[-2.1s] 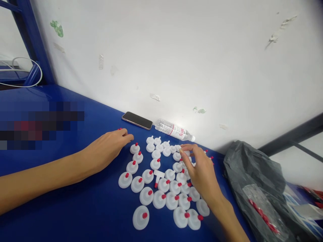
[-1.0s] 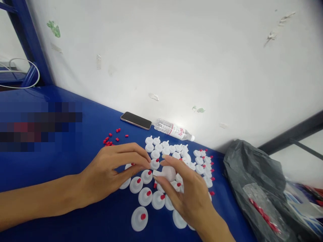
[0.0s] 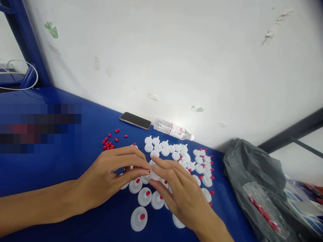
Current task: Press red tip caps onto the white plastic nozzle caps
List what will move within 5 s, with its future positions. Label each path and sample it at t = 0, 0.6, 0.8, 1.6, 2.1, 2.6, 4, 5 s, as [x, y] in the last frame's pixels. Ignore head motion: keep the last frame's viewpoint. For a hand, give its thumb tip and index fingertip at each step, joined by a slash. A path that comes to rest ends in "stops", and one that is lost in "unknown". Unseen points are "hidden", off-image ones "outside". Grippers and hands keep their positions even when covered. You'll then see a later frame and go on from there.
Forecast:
white plastic nozzle cap: [155, 173] [157, 176] [158, 177] [157, 177] [157, 177] [156, 180] [162, 174] [181, 164]
left hand: [145, 168]/[153, 170] [148, 172]/[150, 170] [145, 173]/[145, 179] [143, 174]/[144, 180] [143, 175]/[150, 171] [138, 176]/[142, 183] [135, 165]/[139, 170] [119, 142]/[124, 143]
right hand: [153, 179]/[151, 170] [159, 178]/[153, 171] [161, 179]/[155, 169] [158, 178]/[154, 168] [156, 180]/[155, 170] [154, 185]/[154, 172] [162, 177]/[153, 172] [173, 157]/[170, 157]

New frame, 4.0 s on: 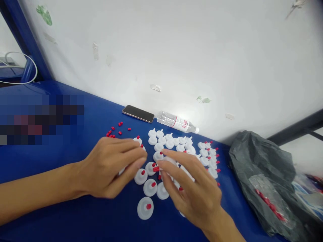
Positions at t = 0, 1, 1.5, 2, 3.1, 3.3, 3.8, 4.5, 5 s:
white plastic nozzle cap: [169, 166] [187, 157] [181, 150] [180, 150] [172, 152] stops
small red tip cap: [156, 169] hidden hidden [178, 150] [176, 148] stops
left hand: [139, 158]/[143, 163] [122, 135]/[127, 135] [116, 136]/[127, 139] unknown
right hand: [168, 169]/[159, 165] [178, 150]/[175, 149] [185, 149]/[183, 153] [182, 149]/[183, 155] [194, 142]/[189, 140] [193, 143]/[188, 140] [188, 145]/[183, 146] [177, 151]/[173, 155] [185, 147]/[180, 147]

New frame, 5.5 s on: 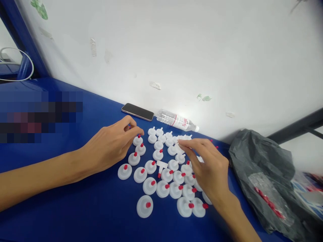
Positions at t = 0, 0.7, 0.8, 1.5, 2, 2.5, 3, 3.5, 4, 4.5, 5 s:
white plastic nozzle cap: hidden [184, 154] [182, 155] [177, 161] [172, 170] [167, 172] [167, 177] [166, 178] [167, 178] [164, 191] [151, 167]
small red tip cap: hidden hidden hidden hidden [153, 156] [155, 166] [157, 178] [157, 179] [159, 177] hidden hidden
left hand: [131, 133]/[140, 134] [135, 138]/[146, 140] [136, 139]/[147, 140] [142, 147]/[155, 143] [150, 155]/[156, 156] [152, 163]/[159, 169] [154, 173]/[159, 181] [153, 174]/[159, 184] [156, 176]/[155, 171] [152, 210]/[175, 164] [156, 181]/[171, 155]
right hand: [187, 146]/[179, 145] [188, 146]/[182, 140] [180, 149]/[177, 142] [166, 164]/[172, 161] [159, 174]/[167, 168] [154, 179]/[163, 172] [149, 186]/[163, 175] [148, 186]/[163, 178] [148, 181]/[157, 169] [150, 194]/[152, 193] [151, 180]/[146, 171]

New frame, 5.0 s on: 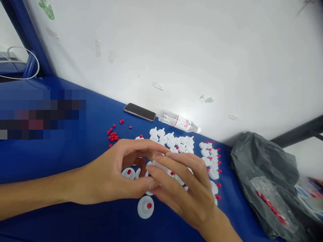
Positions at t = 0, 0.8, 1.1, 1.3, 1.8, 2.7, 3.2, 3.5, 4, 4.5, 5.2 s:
white plastic nozzle cap: [154, 168] [151, 172] [151, 171] [152, 167] [154, 165] [162, 161] [161, 163] [160, 164] [160, 164] stops
left hand: [158, 182]/[174, 156] [149, 191]/[166, 183] [150, 190]/[164, 181] [153, 184]/[168, 170] [151, 161]/[166, 158] [145, 157]/[151, 158] [143, 157]/[148, 162] stops
right hand: [153, 181]/[149, 172] [162, 178]/[147, 181] [162, 180]/[148, 178] [164, 177]/[150, 175] [166, 171]/[156, 170] [171, 164]/[164, 165] [168, 165]/[162, 164] [167, 166]/[162, 165] stops

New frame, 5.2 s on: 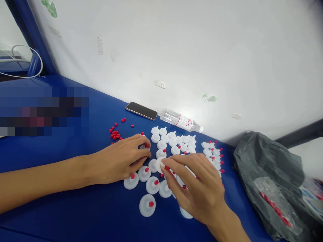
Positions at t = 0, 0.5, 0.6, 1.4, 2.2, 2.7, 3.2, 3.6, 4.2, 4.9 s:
right hand: [168, 166]/[163, 165] [168, 166]/[163, 165] [168, 166]/[163, 164] [168, 166]/[163, 165] [167, 166]/[163, 164] [166, 166]/[161, 165] [165, 167]/[161, 165] [163, 167]/[159, 165] stops

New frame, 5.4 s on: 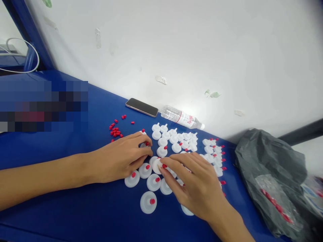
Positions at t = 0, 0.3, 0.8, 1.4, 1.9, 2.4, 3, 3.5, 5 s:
small red tip cap: [165, 166] [164, 166] [164, 166] [164, 166] [165, 168] [165, 173] [165, 170] [164, 168] [165, 168]
left hand: [146, 153]/[150, 160] [145, 153]/[149, 160] [146, 154]/[150, 160] [146, 154]/[151, 160] [146, 153]/[150, 159] [148, 154]/[155, 151] [147, 162]/[164, 157] [152, 163]/[167, 155] [150, 163]/[164, 157]
right hand: [164, 166]/[161, 164] [164, 166]/[161, 164] [164, 166]/[161, 164] [164, 165]/[161, 163] [164, 167]/[162, 165] [162, 172]/[161, 172] [171, 166]/[163, 168] [168, 165]/[164, 167] [164, 167]/[163, 166]

